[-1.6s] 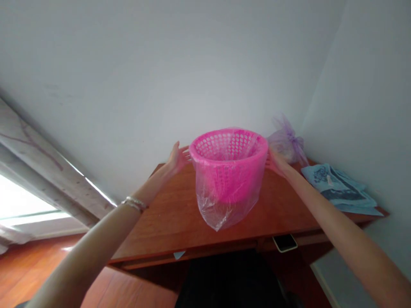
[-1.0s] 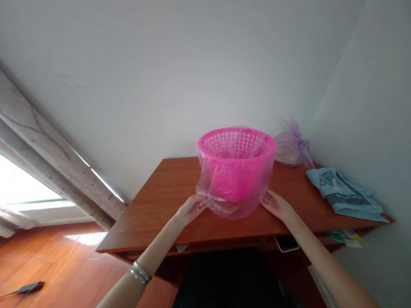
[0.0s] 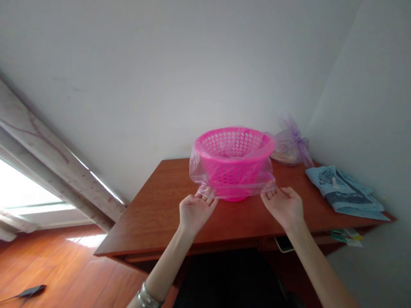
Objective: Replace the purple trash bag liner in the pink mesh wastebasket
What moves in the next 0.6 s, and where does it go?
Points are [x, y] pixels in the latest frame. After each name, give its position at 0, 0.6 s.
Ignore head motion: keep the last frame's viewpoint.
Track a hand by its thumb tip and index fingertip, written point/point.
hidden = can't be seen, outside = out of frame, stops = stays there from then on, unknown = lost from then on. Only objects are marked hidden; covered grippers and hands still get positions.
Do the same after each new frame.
empty purple trash bag: [232, 169] [237, 151]
left hand: [200, 199]/[201, 186] [190, 167]/[200, 148]
right hand: [280, 190]/[276, 181] [302, 169]/[295, 153]

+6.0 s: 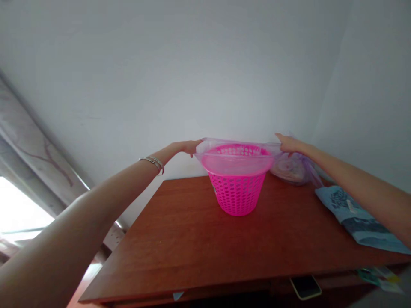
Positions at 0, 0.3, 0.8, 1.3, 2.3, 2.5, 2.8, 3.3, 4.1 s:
empty purple trash bag: [238, 157] [238, 152] [239, 126] [237, 107] [258, 254] [253, 292] outside outside outside
right hand: [283, 150]/[276, 134] [296, 141]/[294, 143] [328, 77]/[321, 83] unknown

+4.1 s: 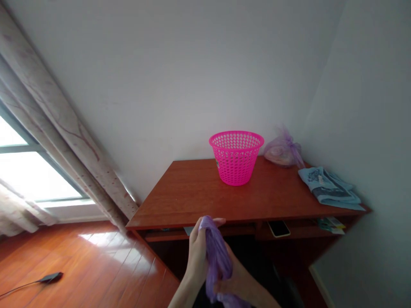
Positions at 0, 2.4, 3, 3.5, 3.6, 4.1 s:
empty purple trash bag: [217, 257] [322, 169] stops
left hand: [210, 224]/[215, 223] [179, 201]/[183, 201] [217, 172]/[215, 167] [209, 172]/[210, 168] [208, 172]/[210, 169] [203, 169]/[205, 168]
right hand: [216, 296]/[211, 238] [287, 167]/[294, 159] [257, 163]/[250, 164] [256, 167]/[249, 169] [257, 167]/[249, 169] [257, 171]/[250, 173]

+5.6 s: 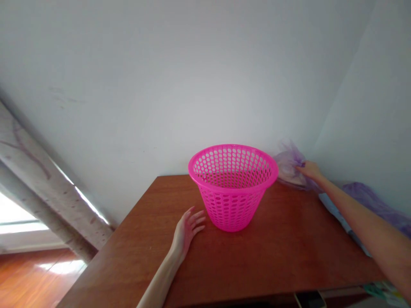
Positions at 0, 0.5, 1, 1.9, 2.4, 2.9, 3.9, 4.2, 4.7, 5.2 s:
purple bag filled with trash: hidden hidden [255, 105] [229, 180] [231, 179] [229, 178] [233, 180] [231, 172] [240, 169] [245, 205]
left hand: [191, 212]/[195, 207] [189, 213]/[195, 208] [188, 215]/[194, 209] [188, 178]/[189, 176] [231, 158]/[230, 158] [218, 156]/[218, 157] [218, 163]/[225, 156] [204, 152]/[206, 154] [183, 156]/[188, 133] [222, 206]/[223, 210]

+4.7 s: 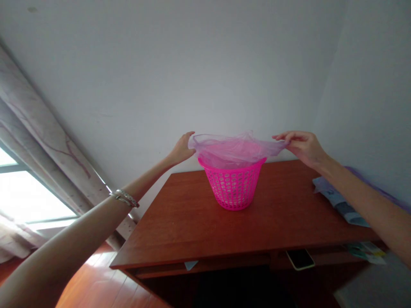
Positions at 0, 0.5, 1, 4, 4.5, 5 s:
purple bag filled with trash: [234, 154] [237, 174] [234, 169] [233, 176] [232, 176] [228, 178]
left hand: [193, 150]/[195, 132] [222, 177]/[223, 182] [200, 179]/[199, 178] [212, 175]/[215, 174] [206, 191]/[207, 184] [203, 211]/[202, 203]
right hand: [284, 143]/[286, 144] [292, 192]/[278, 189] [286, 163]/[283, 152] [272, 168]/[270, 168] unknown

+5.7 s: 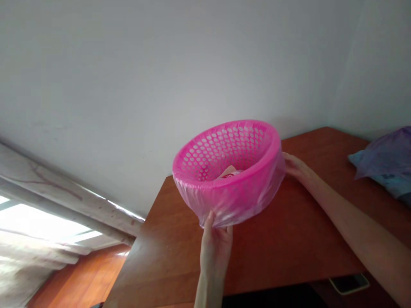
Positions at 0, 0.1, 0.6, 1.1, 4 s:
left hand: [213, 213]/[210, 203] [220, 222]/[214, 216] [226, 246]/[228, 231] [251, 235]/[245, 231] [192, 200]/[199, 198]

